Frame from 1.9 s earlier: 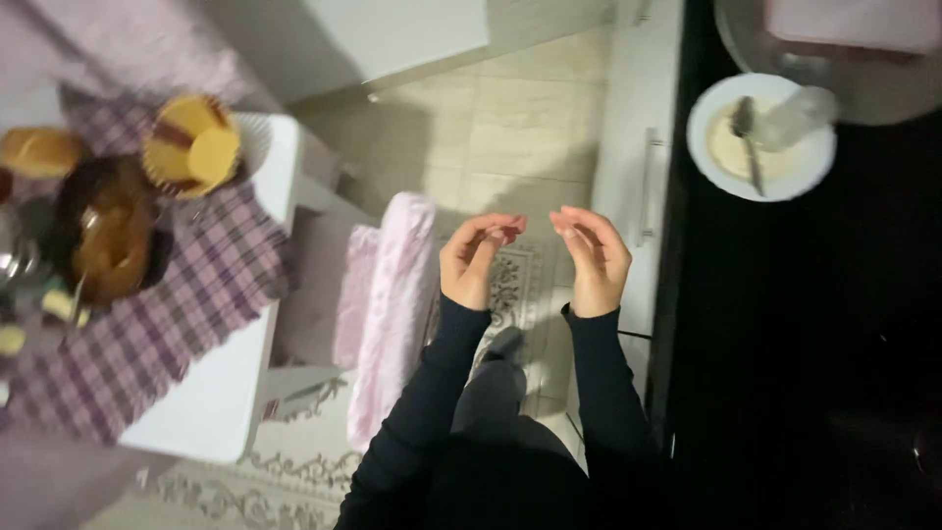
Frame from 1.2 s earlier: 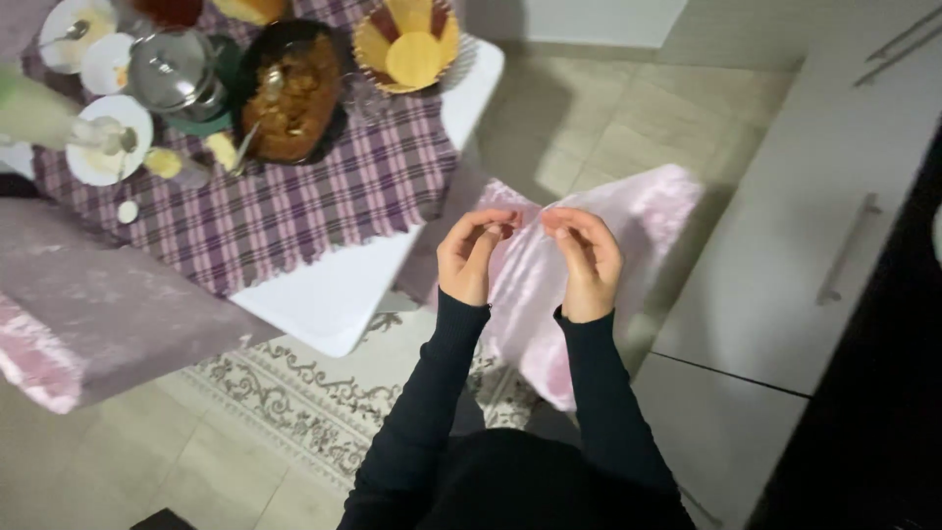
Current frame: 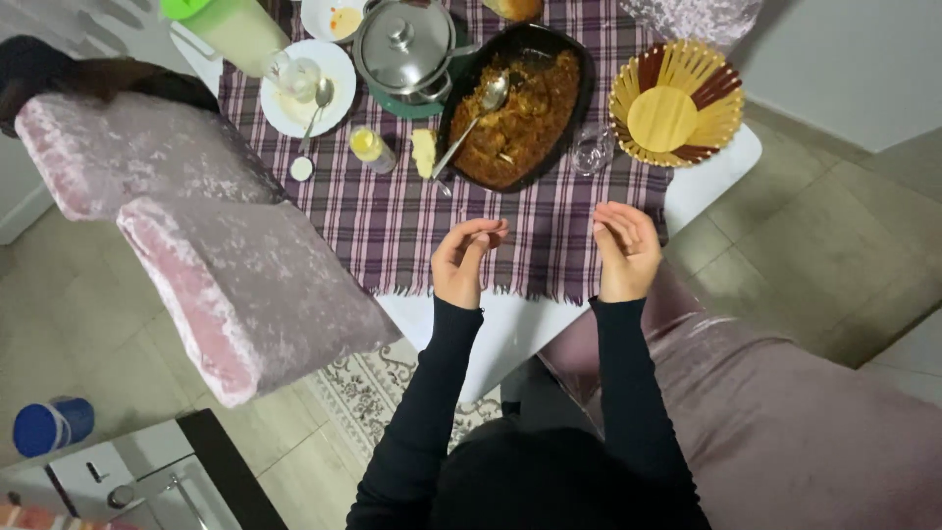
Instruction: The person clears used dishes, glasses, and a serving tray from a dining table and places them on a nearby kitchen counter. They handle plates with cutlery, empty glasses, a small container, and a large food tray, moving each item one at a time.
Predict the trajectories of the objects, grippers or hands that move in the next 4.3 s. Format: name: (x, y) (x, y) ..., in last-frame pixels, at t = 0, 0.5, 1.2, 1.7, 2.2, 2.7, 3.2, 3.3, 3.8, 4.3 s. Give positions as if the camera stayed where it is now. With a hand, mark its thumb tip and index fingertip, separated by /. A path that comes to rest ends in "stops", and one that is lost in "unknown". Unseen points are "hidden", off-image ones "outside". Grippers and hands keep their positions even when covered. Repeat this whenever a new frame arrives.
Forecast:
clear drinking glass: (593, 149) (593, 149) (570, 182) (574, 187) (579, 225) (582, 368) outside outside outside outside
left hand: (485, 236)/(497, 224) (490, 179)/(499, 167) (501, 158)/(512, 150) (507, 161)/(519, 152) (528, 197)/(541, 189) (539, 310)/(556, 306) (602, 454)/(621, 461) (613, 487)/(633, 498) outside outside
right hand: (593, 225)/(610, 205) (558, 194)/(600, 172) (545, 193)/(590, 169) (550, 205)/(595, 179) (547, 240)/(606, 214) (545, 361)/(617, 358) (582, 506)/outside outside outside outside

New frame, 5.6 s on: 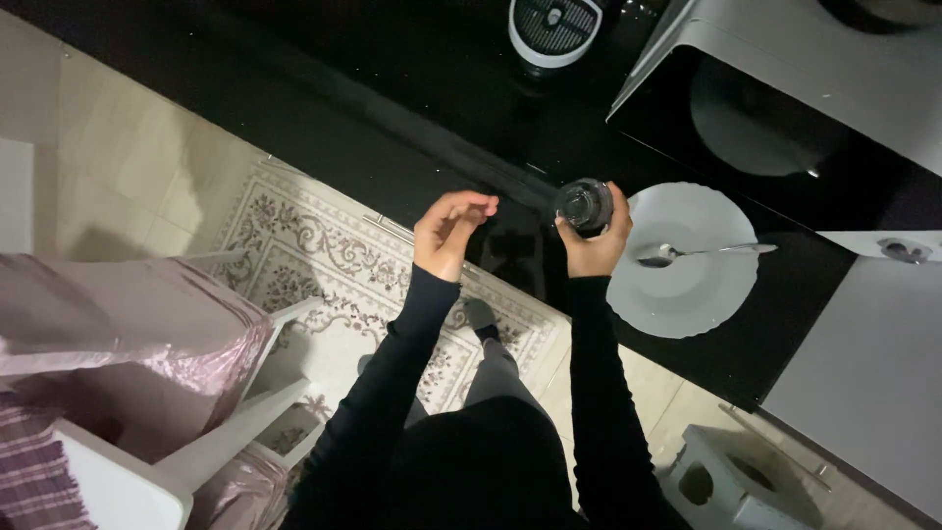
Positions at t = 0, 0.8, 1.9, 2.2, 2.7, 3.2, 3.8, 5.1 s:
clear drinking glass: (584, 206) (772, 220) stops
black food tray with rice and serving spoon: outside outside outside outside outside outside outside (136, 471)
left hand: (479, 210)/(488, 199) (475, 198)/(485, 186) (452, 320)/(461, 308) (376, 409)/(380, 393) outside outside outside outside
right hand: (554, 223)/(611, 189) (572, 212)/(633, 191) (509, 304)/(502, 293) (428, 366)/(414, 357) (270, 515)/(251, 514) outside outside (159, 421)/(147, 417)

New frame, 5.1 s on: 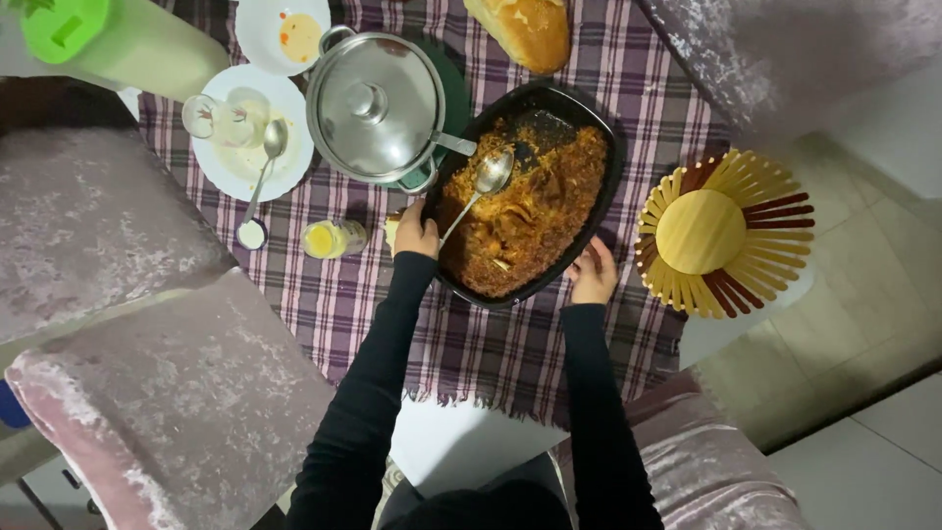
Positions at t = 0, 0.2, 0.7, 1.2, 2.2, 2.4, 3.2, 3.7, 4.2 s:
black food tray with rice and serving spoon: (523, 194) (525, 198) (522, 216) (528, 231) (534, 367) (520, 412) outside outside outside
left hand: (430, 221)/(424, 199) (436, 218)/(428, 195) (448, 231)/(430, 215) (443, 249)/(431, 226) (436, 339)/(439, 312) (424, 370)/(432, 341) (424, 511)/(435, 487) outside outside
right hand: (583, 256)/(592, 239) (581, 258)/(591, 242) (588, 264)/(598, 249) (604, 273)/(613, 257) (602, 438)/(616, 424) (584, 490)/(600, 479) outside outside outside

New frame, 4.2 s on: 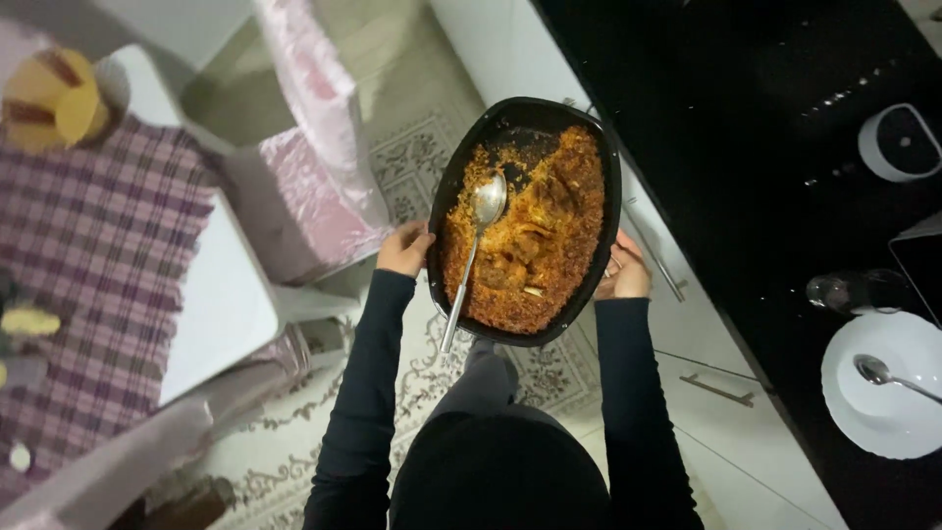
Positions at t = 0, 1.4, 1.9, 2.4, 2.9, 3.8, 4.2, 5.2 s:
black food tray with rice and serving spoon: (524, 221) (520, 167) (509, 169) (507, 162) (608, 158) (608, 158) (608, 158) hidden
left hand: (428, 233)/(424, 227) (452, 172)/(454, 160) (447, 179)/(447, 166) (444, 173)/(444, 163) (462, 126)/(474, 112) (335, 175)/(345, 168) (257, 234)/(266, 225) (0, 388)/(6, 376)
right hand: (611, 244)/(612, 228) (576, 239)/(588, 229) (569, 236)/(578, 230) (567, 229)/(580, 221) (547, 164)/(550, 153) (426, 163)/(421, 160) (356, 199)/(350, 201) (110, 310)/(107, 317)

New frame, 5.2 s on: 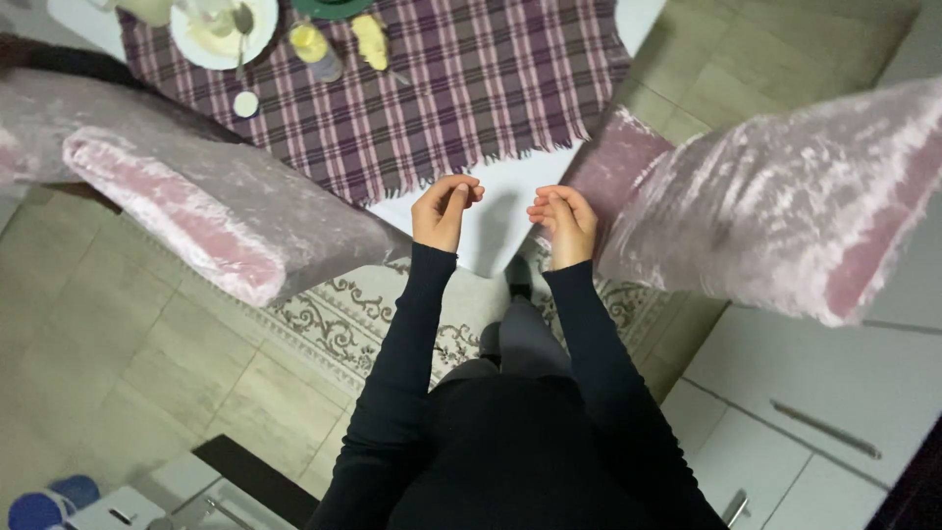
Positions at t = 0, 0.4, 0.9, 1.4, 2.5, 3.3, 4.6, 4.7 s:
small jar with yellow contents: (315, 52) (315, 52) (315, 52) (315, 52) (315, 52) (316, 37) (367, 77) (367, 75)
blue jar lid with white underside: (246, 105) (246, 105) (246, 105) (246, 105) (287, 117) (329, 30) (338, 19) (336, 12)
left hand: (462, 185)/(477, 184) (405, 128)/(418, 122) (327, 97)/(337, 87) (258, 82)/(257, 68) (303, 121)/(260, 108) (331, 21)/outside (368, 82)/(343, 47) (369, 81)/(344, 46)
right hand: (553, 195)/(541, 192) (495, 114)/(483, 116) (414, 65)/(405, 71) (339, 38)/(333, 45) (326, 16)/(325, 19) (338, 39)/(332, 21) (351, 42)/(328, 17) (349, 35)/(327, 12)

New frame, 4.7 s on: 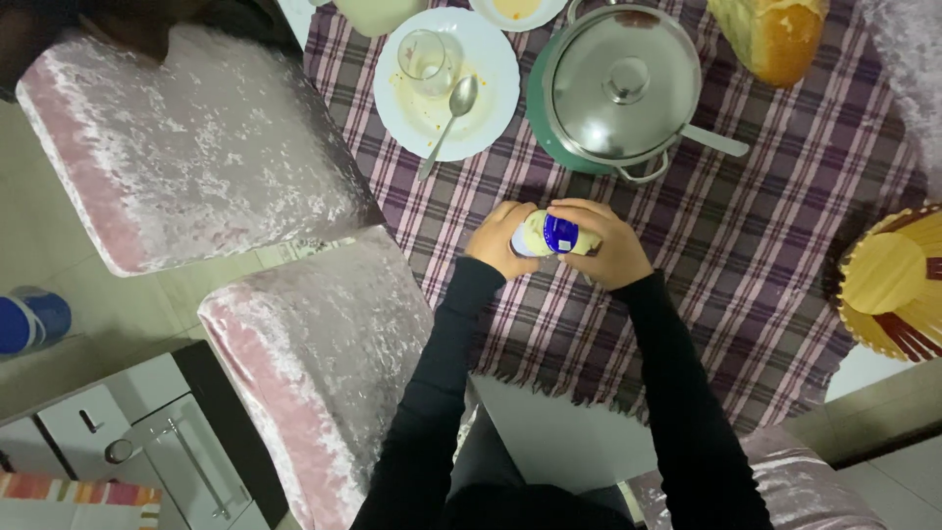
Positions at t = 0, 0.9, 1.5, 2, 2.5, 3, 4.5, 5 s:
small jar with yellow contents: (536, 234) (563, 255) (571, 274) (580, 292) (620, 380) (632, 465) outside outside
blue jar lid with white underside: (561, 233) (601, 263) (612, 291) (625, 323) (649, 395) (656, 488) outside outside
left hand: (537, 263)/(536, 209) (565, 294)/(564, 233) (571, 314)/(583, 251) (586, 330)/(593, 268) (628, 412)/(633, 358) (628, 499)/(652, 451) outside outside
right hand: (556, 256)/(550, 213) (589, 286)/(587, 235) (597, 317)/(596, 263) (606, 348)/(617, 296) (614, 427)/(662, 367) (622, 506)/(674, 472) outside outside

